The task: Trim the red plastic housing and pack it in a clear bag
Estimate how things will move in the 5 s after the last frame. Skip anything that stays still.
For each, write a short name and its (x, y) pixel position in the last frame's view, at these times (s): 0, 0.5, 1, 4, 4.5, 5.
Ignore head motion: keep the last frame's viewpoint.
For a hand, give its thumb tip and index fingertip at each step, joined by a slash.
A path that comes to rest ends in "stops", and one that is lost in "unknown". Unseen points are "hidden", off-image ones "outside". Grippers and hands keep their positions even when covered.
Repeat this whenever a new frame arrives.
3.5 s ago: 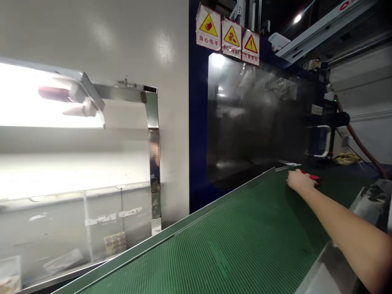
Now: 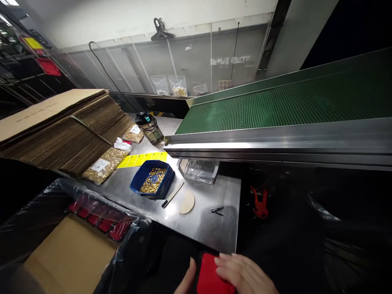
red and black plastic housing: hidden (208, 263) (206, 265) outside outside outside
metal nail clippers: (217, 211) (217, 211) (217, 211) (244, 272) (247, 292) (255, 289)

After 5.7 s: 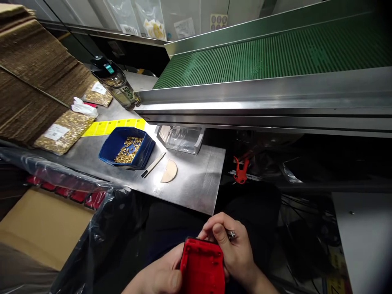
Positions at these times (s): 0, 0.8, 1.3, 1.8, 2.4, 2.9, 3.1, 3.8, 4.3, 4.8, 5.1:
red and black plastic housing: (203, 268) (235, 254) outside outside (195, 289) (197, 287) (198, 287) (204, 280) (205, 280) (200, 289) (200, 293)
metal nail clippers: (231, 234) (254, 220) (243, 242) (242, 257) (233, 233) (225, 209) (218, 209) (220, 220) (219, 234) (202, 256) (203, 258)
left hand: (177, 284)/(218, 254) (212, 266)/(236, 238) outside/(240, 263) outside/(234, 275) outside/(211, 263) outside/(212, 257) outside/(212, 256) outside/(213, 247) (196, 290)/(213, 242) (200, 285)/(218, 267) (205, 292)/(217, 272)
right hand: (214, 225)/(205, 232) (237, 212)/(227, 224) (226, 240)/(217, 253) (222, 246)/(213, 259) (218, 225)/(210, 233) (216, 212)/(219, 213) (211, 213)/(210, 214) (213, 227)/(214, 224) (221, 252)/(216, 236) (209, 268)/(199, 255) (210, 270)/(200, 259)

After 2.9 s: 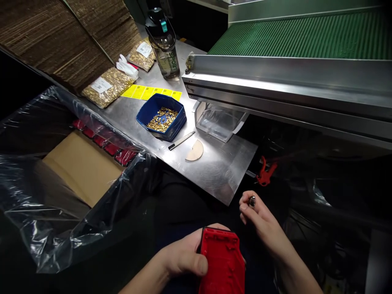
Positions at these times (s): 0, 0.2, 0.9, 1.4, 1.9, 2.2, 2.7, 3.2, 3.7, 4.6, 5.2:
red and black plastic housing: (222, 262) (223, 263) (229, 258) (230, 259) (227, 265) (227, 269) (230, 267) (228, 265) (228, 265) (223, 237) (223, 238)
metal nail clippers: (252, 202) (247, 200) (247, 211) (247, 223) (225, 236) (226, 239) (238, 231) (223, 234) (232, 231) (219, 243) (220, 244)
left hand: (203, 273)/(234, 241) (206, 278)/(234, 240) (222, 278)/(236, 232) (227, 266)/(236, 228) (235, 263)/(244, 252) (240, 272)/(241, 257) (234, 266)/(247, 251) (233, 260)/(243, 256) (230, 261)/(246, 250) (235, 288)/(233, 222) (237, 285)/(233, 223)
right hand: (242, 201)/(242, 203) (239, 201)/(234, 201) (239, 215)/(238, 211) (247, 240)/(244, 223) (230, 249)/(224, 234) (233, 252)/(224, 238) (240, 240)/(236, 237) (232, 244)/(224, 232) (238, 241)/(232, 231) (223, 249)/(218, 258) (223, 246)/(220, 260)

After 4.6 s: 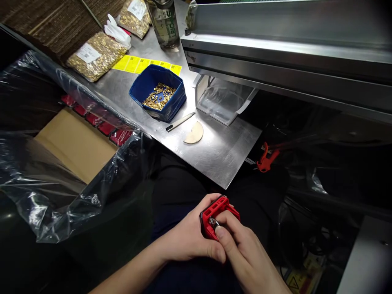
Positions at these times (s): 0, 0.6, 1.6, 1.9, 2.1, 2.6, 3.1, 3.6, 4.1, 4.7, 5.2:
red and black plastic housing: (218, 217) (218, 218) (219, 222) (212, 218) (208, 207) (207, 201) (204, 210) (201, 212) (199, 214) (196, 216) (195, 208)
metal nail clippers: (214, 223) (214, 223) (254, 183) (227, 168) (230, 178) (231, 201) (227, 192) (218, 199) (216, 198) (221, 219) (221, 209)
left hand: (228, 265)/(229, 204) (230, 263)/(229, 205) (214, 221)/(220, 196) (198, 201)/(215, 197) (192, 183)/(213, 195) (191, 180)/(202, 183) (193, 219)/(214, 203) (209, 228)/(215, 204) (199, 232)/(212, 202) (189, 246)/(211, 200) (194, 228)/(212, 195)
right hand: (217, 228)/(211, 237) (217, 225)/(214, 238) (253, 186)/(250, 179) (225, 170)/(227, 168) (229, 179)/(225, 179) (215, 203)/(217, 211) (214, 198)/(224, 210) (202, 202)/(214, 214) (199, 201)/(211, 214) (203, 221)/(218, 231) (205, 209)/(219, 222)

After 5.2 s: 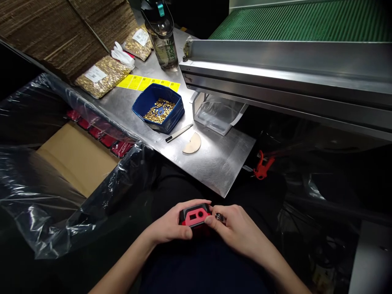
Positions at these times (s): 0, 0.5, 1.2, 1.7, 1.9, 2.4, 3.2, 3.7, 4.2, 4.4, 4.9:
red and black plastic housing: (195, 216) (194, 215) (184, 206) (182, 208) (177, 217) (182, 219) (185, 215) (192, 198) (193, 192) (181, 197) (173, 224)
metal nail clippers: (220, 217) (225, 198) (213, 159) stops
left hand: (195, 236)/(211, 204) (182, 204)/(205, 195) (169, 182)/(193, 184) (176, 183)/(194, 186) (178, 188)/(196, 197) (181, 191)/(195, 204) (183, 189)/(190, 201) (176, 185)/(197, 183) (179, 183)/(187, 175) (167, 185)/(186, 180) (157, 204)/(179, 194)
right hand: (205, 218)/(219, 231) (212, 201)/(218, 209) (216, 170)/(217, 162) (193, 211)/(193, 183) (189, 207)/(185, 184) (191, 192)/(185, 194) (192, 190)/(186, 191) (202, 201)/(196, 185) (208, 195)/(202, 184) (206, 177)/(201, 172) (195, 156)/(189, 149)

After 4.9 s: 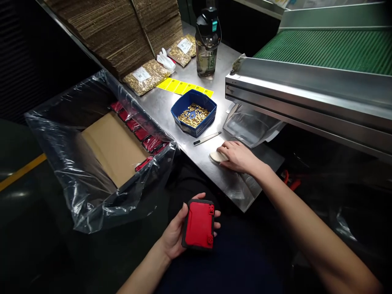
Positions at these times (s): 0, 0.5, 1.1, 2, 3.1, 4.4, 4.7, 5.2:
red and black plastic housing: (199, 225) (211, 228) (215, 232) stops
beige half-round pad: (217, 156) (234, 234) (221, 244) (216, 245) (226, 239) (227, 229) (228, 230) (227, 235)
left hand: (187, 202)/(204, 196) (207, 202)/(216, 204) (212, 203)/(222, 210) stops
right hand: (222, 162)/(217, 154) (240, 243)/(238, 243) (232, 247)/(232, 249) (229, 242)/(230, 245) (233, 244)/(235, 245) (230, 240)/(234, 242) (232, 240)/(232, 239) (234, 242)/(233, 242)

